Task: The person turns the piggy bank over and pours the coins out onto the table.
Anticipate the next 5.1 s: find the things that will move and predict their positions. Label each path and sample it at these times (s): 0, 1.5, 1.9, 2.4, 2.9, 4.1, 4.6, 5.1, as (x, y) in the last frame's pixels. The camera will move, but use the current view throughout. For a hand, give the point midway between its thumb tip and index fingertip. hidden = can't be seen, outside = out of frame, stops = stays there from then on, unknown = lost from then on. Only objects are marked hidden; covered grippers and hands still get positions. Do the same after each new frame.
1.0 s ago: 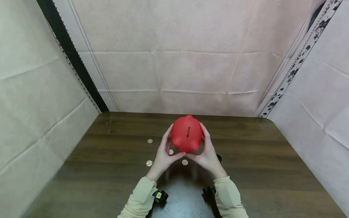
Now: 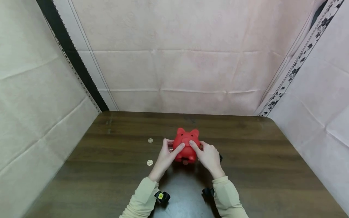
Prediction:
red piggy bank: (187, 145) (185, 135) (185, 139) (189, 147) (184, 136) (186, 134) (187, 139) (192, 128)
left hand: (178, 143) (176, 139) (175, 138) (178, 142) (179, 139) (182, 140) (189, 145) (182, 136)
right hand: (192, 144) (191, 139) (191, 138) (195, 142) (191, 139) (193, 139) (190, 144) (198, 134)

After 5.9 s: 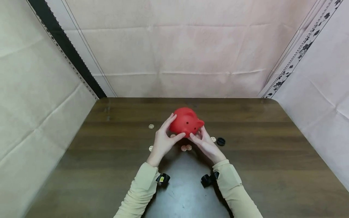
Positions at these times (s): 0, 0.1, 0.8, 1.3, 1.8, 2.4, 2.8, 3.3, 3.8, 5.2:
red piggy bank: (185, 122) (186, 120) (191, 121) (196, 118) (195, 119) (190, 121) (188, 122) (186, 123) stops
right hand: (190, 127) (192, 125) (194, 125) (200, 120) (201, 120) (194, 126) (192, 127) (191, 128) (192, 126) (192, 124)

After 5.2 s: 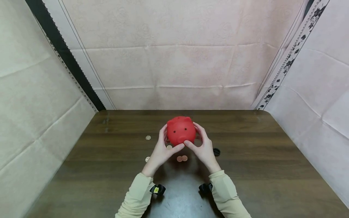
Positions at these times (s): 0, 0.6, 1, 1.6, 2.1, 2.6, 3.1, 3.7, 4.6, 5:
left hand: (174, 134) (173, 136) (173, 134) (181, 138) (178, 135) (176, 134) (172, 132) (174, 133) (178, 135) (177, 139)
right hand: (188, 132) (185, 138) (187, 137) (181, 141) (195, 132) (192, 134) (189, 135) (189, 133) (191, 134) (190, 138)

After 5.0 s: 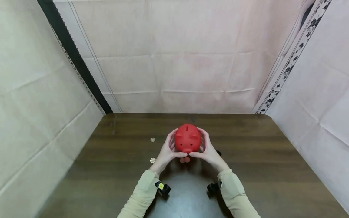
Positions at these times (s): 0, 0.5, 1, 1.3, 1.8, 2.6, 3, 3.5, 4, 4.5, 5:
red piggy bank: (188, 139) (189, 145) (192, 136) (190, 143) (193, 141) (196, 141) (198, 138) (192, 140) (189, 140) (188, 143) hidden
left hand: (181, 141) (183, 144) (184, 139) (184, 145) (189, 143) (194, 144) (192, 143) (186, 141) (184, 142) (181, 144) unknown
right hand: (193, 140) (193, 144) (195, 139) (193, 145) (196, 146) (200, 147) (203, 143) (198, 141) (195, 143) (193, 144) unknown

